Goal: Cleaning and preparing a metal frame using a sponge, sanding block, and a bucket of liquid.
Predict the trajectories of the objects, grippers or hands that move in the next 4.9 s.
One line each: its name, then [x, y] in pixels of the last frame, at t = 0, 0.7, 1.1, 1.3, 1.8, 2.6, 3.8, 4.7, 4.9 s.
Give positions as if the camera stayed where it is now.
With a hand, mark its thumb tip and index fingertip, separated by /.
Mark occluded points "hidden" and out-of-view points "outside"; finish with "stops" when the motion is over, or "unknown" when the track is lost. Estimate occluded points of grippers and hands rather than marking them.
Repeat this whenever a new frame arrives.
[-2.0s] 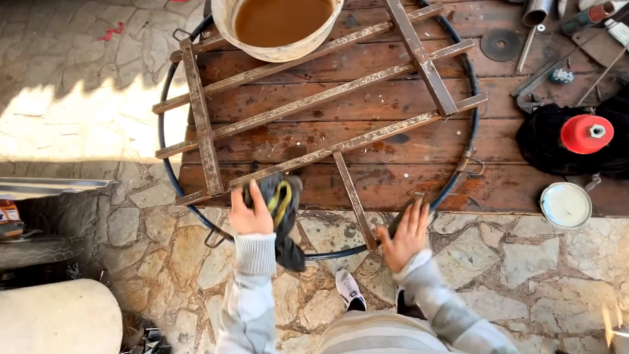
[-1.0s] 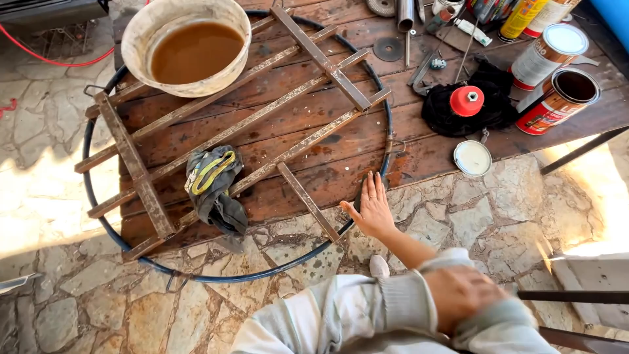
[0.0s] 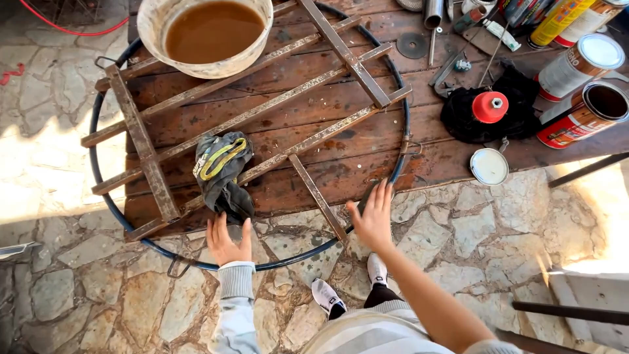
black sanding pad: [370, 197] [388, 177] [394, 173] [364, 212] [387, 178] [380, 190] [364, 210] [378, 185] [379, 182]
left hand: [251, 221]/[224, 212] [255, 224]/[224, 216] [254, 225]/[226, 218] [254, 225]/[228, 218] [255, 226]/[227, 218] [250, 226]/[219, 220] [248, 225]/[223, 222] [240, 224]/[214, 225] [240, 224]/[214, 225]
right hand: [346, 202]/[375, 186] [356, 192]/[382, 175] [366, 180]/[390, 165] [343, 223]/[368, 199] [366, 186]/[387, 166] [355, 208]/[379, 179] [347, 231]/[363, 196] [364, 213]/[375, 170] [364, 216]/[373, 173]

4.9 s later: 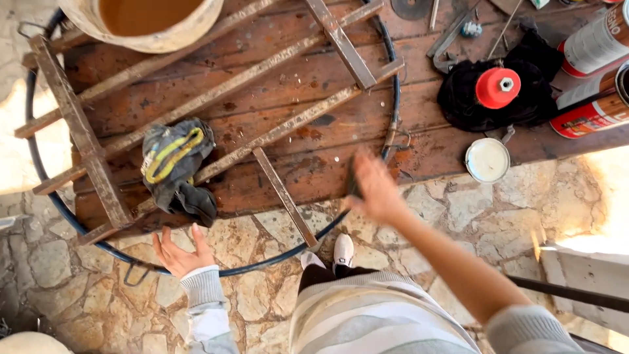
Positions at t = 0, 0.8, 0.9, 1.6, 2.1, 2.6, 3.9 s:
black sanding pad: [356, 179] [356, 184] [335, 211] [356, 181] [341, 221] [364, 197] [331, 216]
left hand: [199, 226]/[169, 228] [200, 227]/[170, 230] [200, 226]/[170, 228] [201, 228]/[172, 229] [202, 226]/[173, 227] [208, 225]/[176, 224] [335, 349]/outside
right hand: [336, 219]/[350, 168] [336, 200]/[361, 166] [315, 235]/[340, 192] [333, 191]/[361, 158] [330, 263]/[336, 207] [358, 257]/[348, 208] [383, 226]/[333, 239]

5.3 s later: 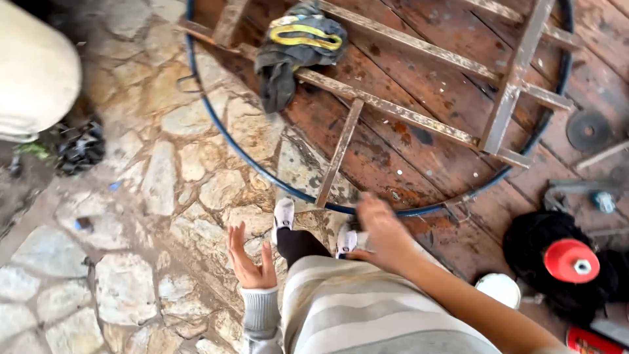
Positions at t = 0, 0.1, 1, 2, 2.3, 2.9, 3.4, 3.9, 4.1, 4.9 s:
black sanding pad: [364, 218] [397, 218] [374, 207] [405, 205] [403, 206] [378, 195] [402, 201] [361, 198] [396, 201] [352, 203]
left hand: [263, 241]/[236, 227] [267, 222]/[238, 205] [284, 125]/[272, 83] [267, 134]/[251, 94] [266, 134]/[254, 98] [271, 130]/[261, 98] [268, 127]/[263, 102] [268, 127]/[263, 100] [266, 128]/[260, 103] [271, 125]/[264, 103]
right hand: [346, 259]/[359, 203] [374, 249]/[403, 198] [346, 197]/[392, 203] [386, 189]/[433, 204] [389, 193]/[429, 201] [353, 192]/[398, 190] [385, 192]/[425, 202] [336, 200]/[387, 190] [376, 196]/[420, 200] [320, 198]/[371, 195]

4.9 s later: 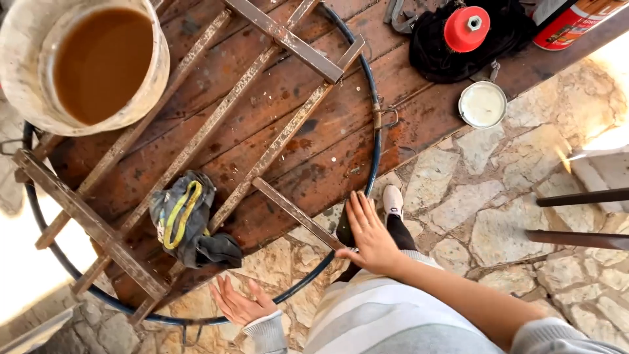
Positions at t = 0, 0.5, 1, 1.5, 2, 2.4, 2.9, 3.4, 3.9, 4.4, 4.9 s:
black sanding pad: [348, 224] [360, 179] [350, 207] [352, 199] [373, 163] [360, 181] [345, 227] [365, 165] [349, 209] [356, 197] [358, 194]
right hand: [334, 255]/[345, 203] [340, 189]/[364, 150] [338, 222]/[357, 181] [333, 210]/[361, 166] [341, 186]/[365, 146] [343, 197]/[363, 158] [336, 257]/[342, 207] [352, 180]/[366, 139] [328, 244]/[339, 201] [348, 212]/[357, 170] [356, 215]/[358, 170]

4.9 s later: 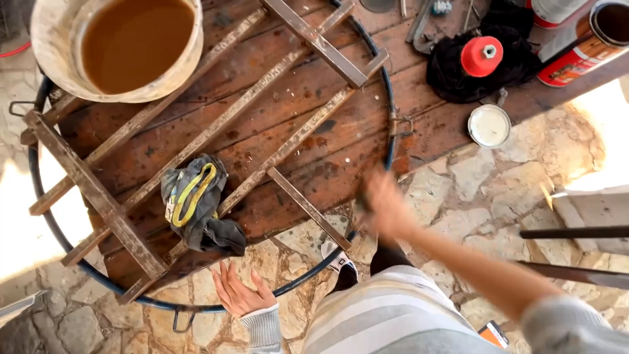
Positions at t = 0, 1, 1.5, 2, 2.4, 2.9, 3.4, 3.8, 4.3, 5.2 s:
grey rag with yellow stripe: [199, 205] [201, 189] [277, 221] [394, 158] [358, 223] [394, 159] [386, 166] [380, 186] [385, 186] [361, 221]
black sanding pad: [366, 194] [372, 190] [411, 134] [488, 114] [481, 105] [506, 106] [502, 116] [510, 117] [501, 117] [457, 118]
left hand: [254, 272]/[232, 264] [197, 193]/[176, 181] [281, 237]/[258, 226] [390, 163]/[390, 147] [353, 238]/[355, 218] [393, 148]/[394, 143] [387, 167]/[385, 160] [376, 186]/[377, 181] [389, 187]/[389, 172] [379, 223]/[378, 219]
right hand: [361, 213]/[368, 171] [366, 221]/[364, 176] [408, 147]/[401, 121] [480, 122]/[480, 94] [470, 113]/[467, 83] [495, 114]/[493, 82] [490, 124]/[488, 90] [498, 128]/[497, 94] [497, 124]/[489, 100] [461, 122]/[444, 102]

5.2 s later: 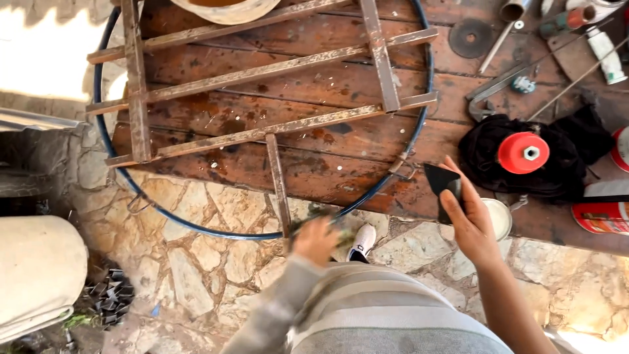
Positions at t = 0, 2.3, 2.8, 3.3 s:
grey rag with yellow stripe: [324, 224] hidden hidden [207, 212]
black sanding pad: [444, 189] outside outside [417, 179]
right hand: [444, 194]/[443, 168] outside outside [419, 177]/[432, 178]

